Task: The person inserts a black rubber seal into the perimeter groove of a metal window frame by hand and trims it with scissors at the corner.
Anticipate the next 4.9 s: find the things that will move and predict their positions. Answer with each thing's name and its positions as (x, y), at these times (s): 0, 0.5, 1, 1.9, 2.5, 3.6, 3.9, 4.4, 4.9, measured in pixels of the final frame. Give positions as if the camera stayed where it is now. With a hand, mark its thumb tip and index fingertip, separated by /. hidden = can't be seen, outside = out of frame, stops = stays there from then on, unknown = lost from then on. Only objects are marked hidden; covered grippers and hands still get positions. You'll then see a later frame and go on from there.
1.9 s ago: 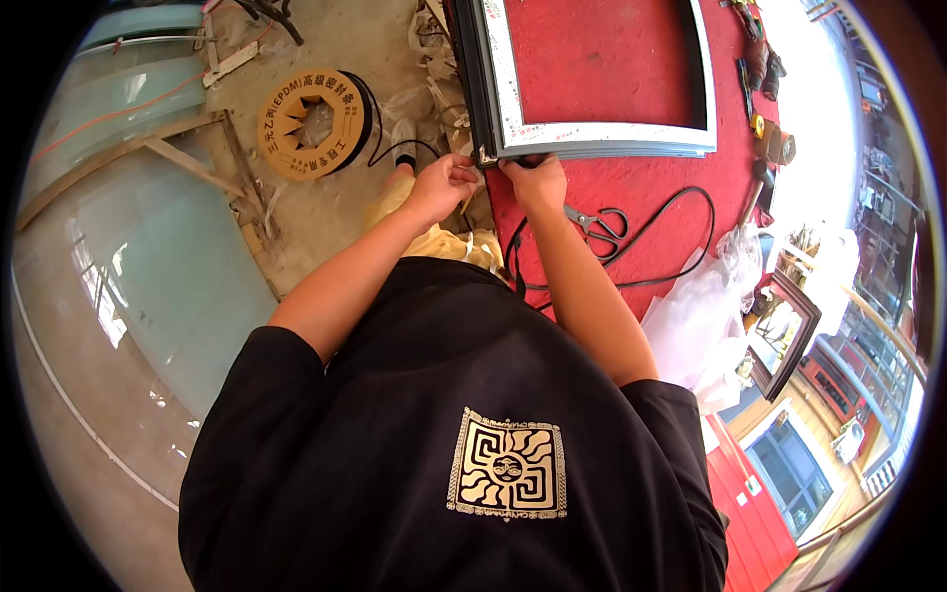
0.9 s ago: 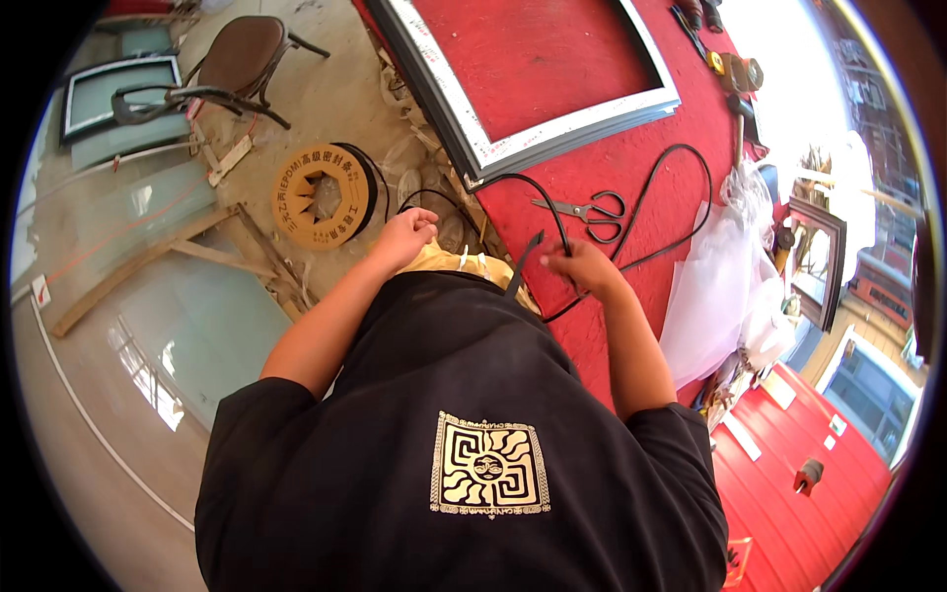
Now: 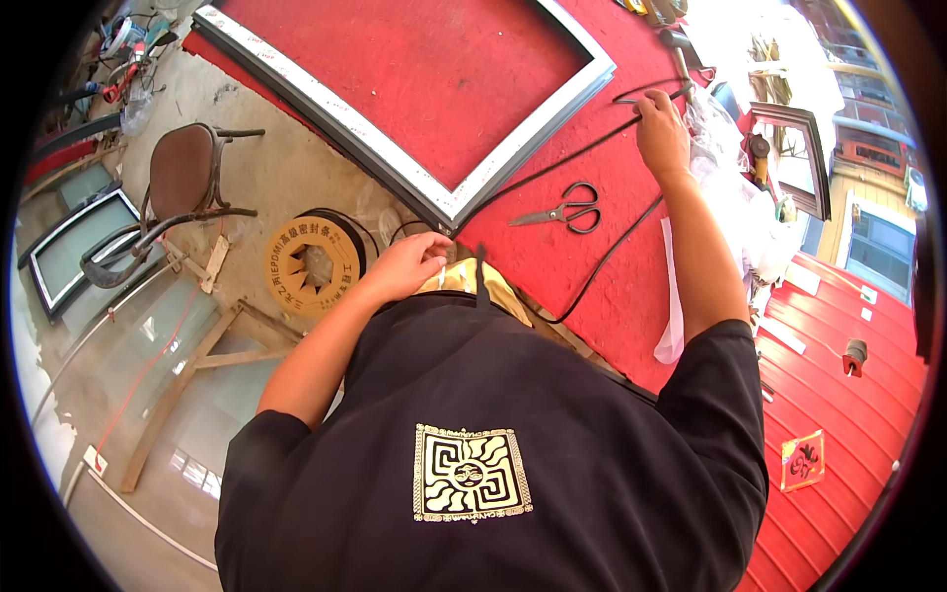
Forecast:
rectangular metal window frame: (411, 71) (411, 71) (411, 71) (411, 71) (436, 85) (437, 85) (432, 87) (427, 81) (428, 78)
black rubber seal strip: (633, 121) (694, 72) (654, 51) (612, 78) (611, 82) (613, 79) (612, 77) (614, 70) (615, 67)
left hand: (441, 256)/(446, 240) (465, 245)/(468, 222) (619, 399)/(653, 397) (436, 133)/(457, 109) (432, 141)/(432, 140) stops
right hand: (645, 111)/(642, 105) (735, 73)/(732, 63) (629, 91)/(636, 72) (507, 162)/(509, 175) (489, 187)/(497, 194) (482, 201)/(499, 204) (473, 209)/(489, 211) (474, 210)/(496, 213) (506, 171)/(515, 178)

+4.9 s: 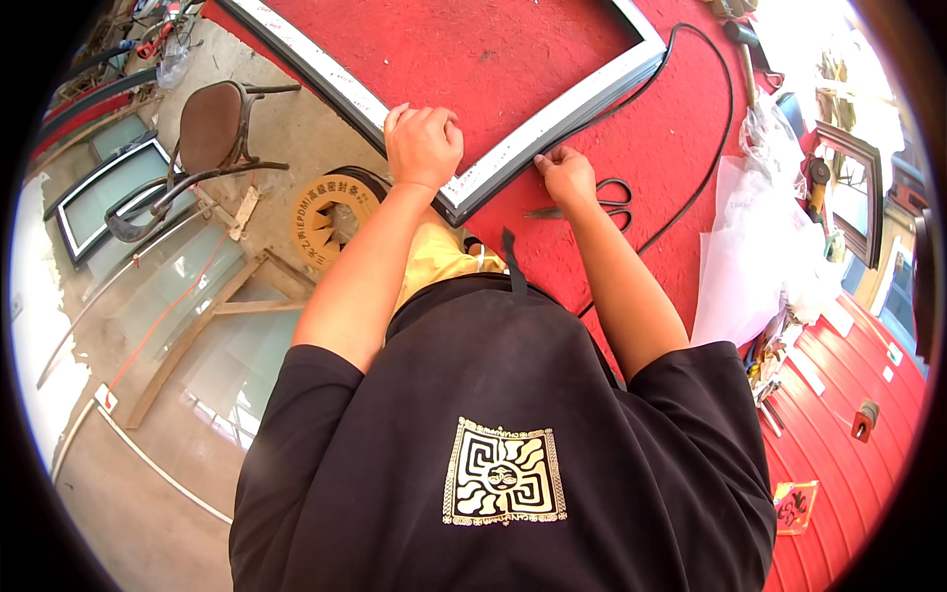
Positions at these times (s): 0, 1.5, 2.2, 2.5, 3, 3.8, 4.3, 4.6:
rectangular metal window frame: (447, 47) (452, 31) (455, 17) (459, 13) (464, 9) (470, 8) stops
black rubber seal strip: (669, 53) (686, 24) stops
right hand: (535, 154)/(545, 162) (568, 128)/(575, 136) (575, 118)/(585, 126) (586, 110)/(595, 120) (603, 97)/(616, 108) (626, 79)/(640, 95) (634, 74)/(638, 92) (633, 75)/(647, 93)

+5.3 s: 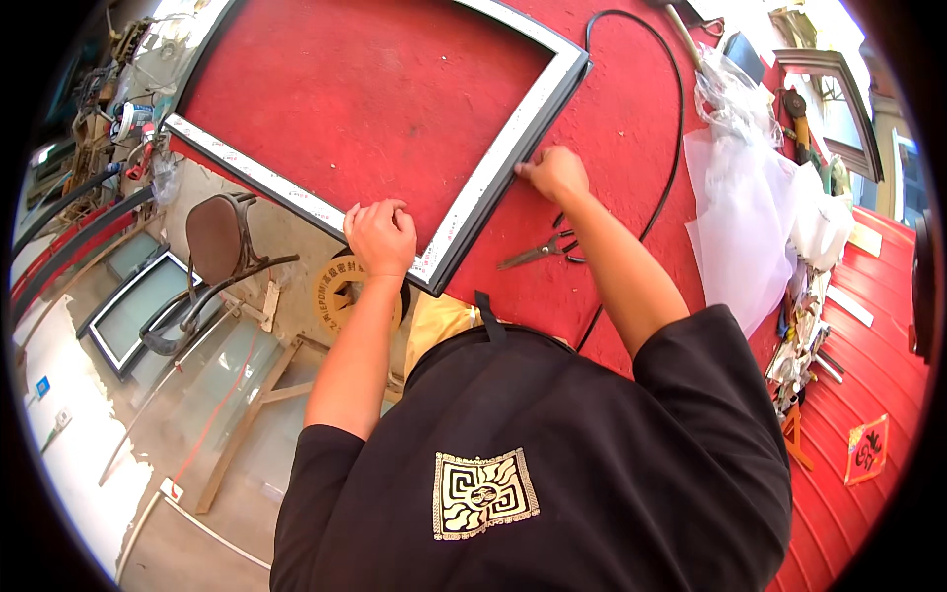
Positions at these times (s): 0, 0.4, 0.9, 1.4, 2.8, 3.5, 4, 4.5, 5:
rectangular metal window frame: (379, 107) (377, 102) (376, 107) (378, 106) (375, 100) (375, 102) (366, 92) (364, 80) (364, 80)
left hand: (397, 204)/(400, 203) (398, 205)/(401, 203) (398, 205)/(401, 203) (398, 206)/(401, 204) (398, 208)/(401, 206) (400, 209)/(404, 208) (405, 202)/(406, 201) (476, 406)/(587, 325) unknown
right hand: (519, 162)/(540, 168) (522, 159)/(543, 165) (531, 145)/(551, 150) (508, 182)/(529, 184) (574, 82)/(586, 91) (583, 90)/(593, 98) (567, 261)/(559, 219) (565, 251)/(562, 210) (575, 240)/(578, 202)

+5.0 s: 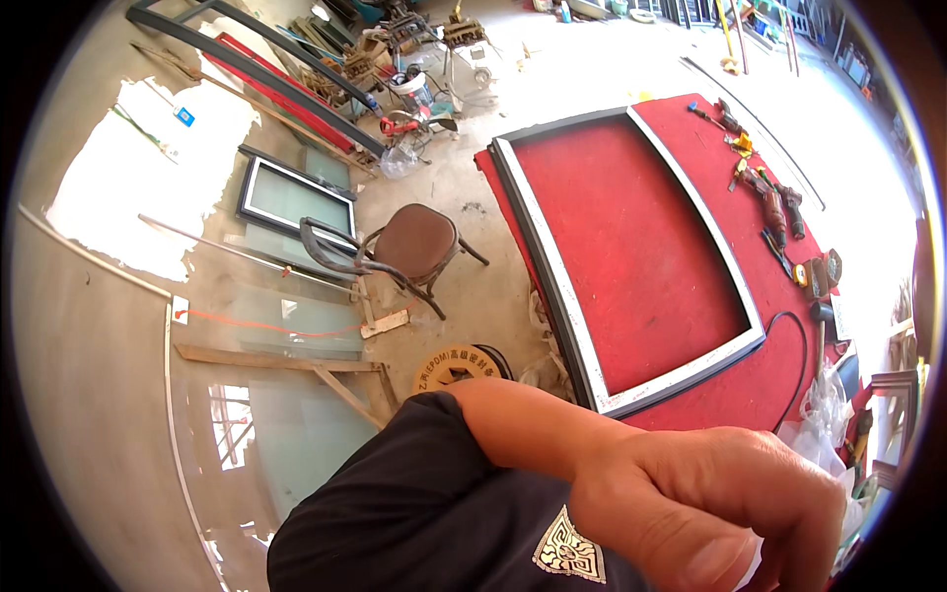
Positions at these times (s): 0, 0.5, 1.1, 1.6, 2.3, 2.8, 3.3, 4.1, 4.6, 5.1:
black-handled scissors: (670, 452) (677, 454) (670, 456) (669, 438) (667, 406) (512, 231) (512, 215) (598, 206) stops
left hand: (713, 562)/outside (482, 161)/(565, 369) (460, 206)/outside (661, 496)/(673, 513) (587, 350)/(598, 340) (522, 227)/(531, 241) (520, 208)/(523, 215) (520, 232)/(512, 230) (539, 255)/(529, 264) (524, 261)/(519, 260)
right hand: (667, 463)/(687, 438) (668, 476)/(689, 449) (672, 468)/(689, 439) (671, 466)/(689, 442) (679, 385)/(698, 380) (525, 242)/(547, 233) (556, 259)/(575, 254) (696, 264)/(717, 252) (704, 253)/(716, 245) (732, 309)/(741, 294)

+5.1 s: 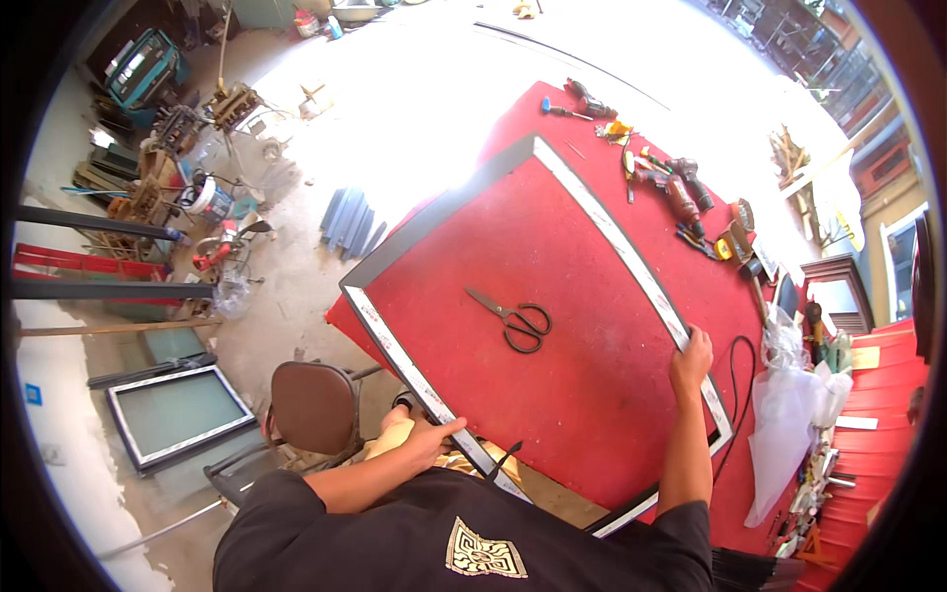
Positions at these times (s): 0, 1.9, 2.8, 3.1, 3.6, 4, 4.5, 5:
rectangular metal window frame: (536, 326) (542, 298) (552, 330) (552, 328) (542, 336) (527, 321) (529, 308) (536, 309)
left hand: (461, 418)/(447, 406) (671, 130)/(675, 73) (619, 245)/(649, 233) (618, 247)/(641, 241) (475, 269)/(492, 241) (391, 300)/(373, 259) (396, 299)/(389, 255) (404, 282)/(400, 241)
right hand: (686, 343)/(689, 324) (490, 424)/(507, 420) (481, 431)/(469, 432) (490, 422)/(477, 423) (493, 423)/(469, 437) (490, 438)/(502, 444) (502, 432)/(523, 414) (522, 391)/(531, 399)

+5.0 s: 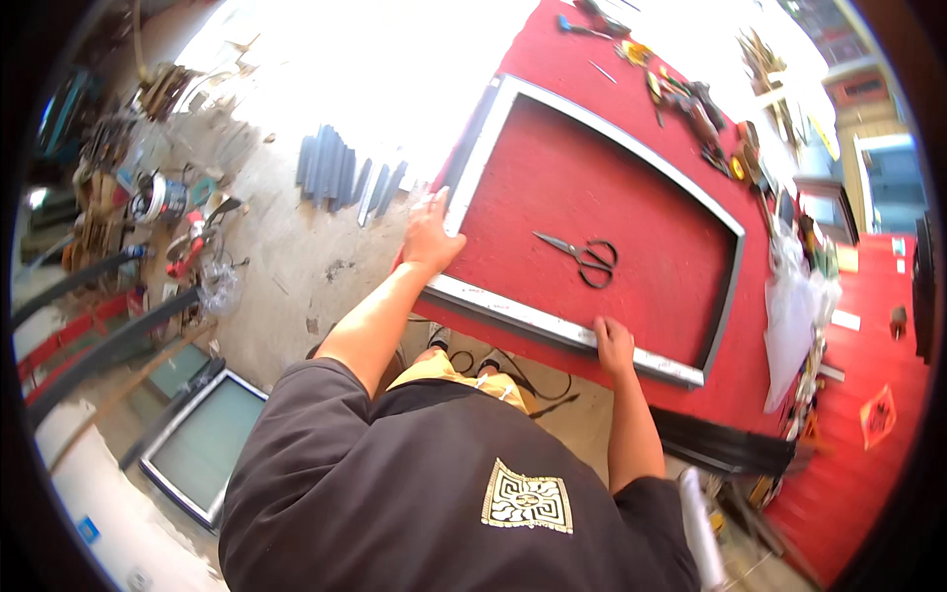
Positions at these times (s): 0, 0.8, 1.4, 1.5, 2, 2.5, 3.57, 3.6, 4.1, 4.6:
rectangular metal window frame: (589, 234) (613, 256) (590, 253) (588, 251) (582, 254) (577, 249) (525, 241) (536, 240) (561, 242) (564, 255)
left hand: (458, 230)/(444, 185) (435, 213)/(422, 174) (448, 223)/(431, 178) (448, 223)/(432, 178) (448, 225)/(430, 180) (449, 232)/(431, 185) (460, 243)/(446, 191) (459, 241)/(448, 191) (460, 216)/(457, 173) (463, 209)/(472, 182)
right hand: (597, 318)/(601, 321) (599, 306)/(594, 315) (599, 312)/(599, 322) (598, 312)/(598, 321) (599, 314)/(600, 324) (608, 317)/(606, 331) (662, 332)/(657, 327) (664, 333)/(665, 325) (643, 311)/(640, 316) (653, 313)/(652, 313)

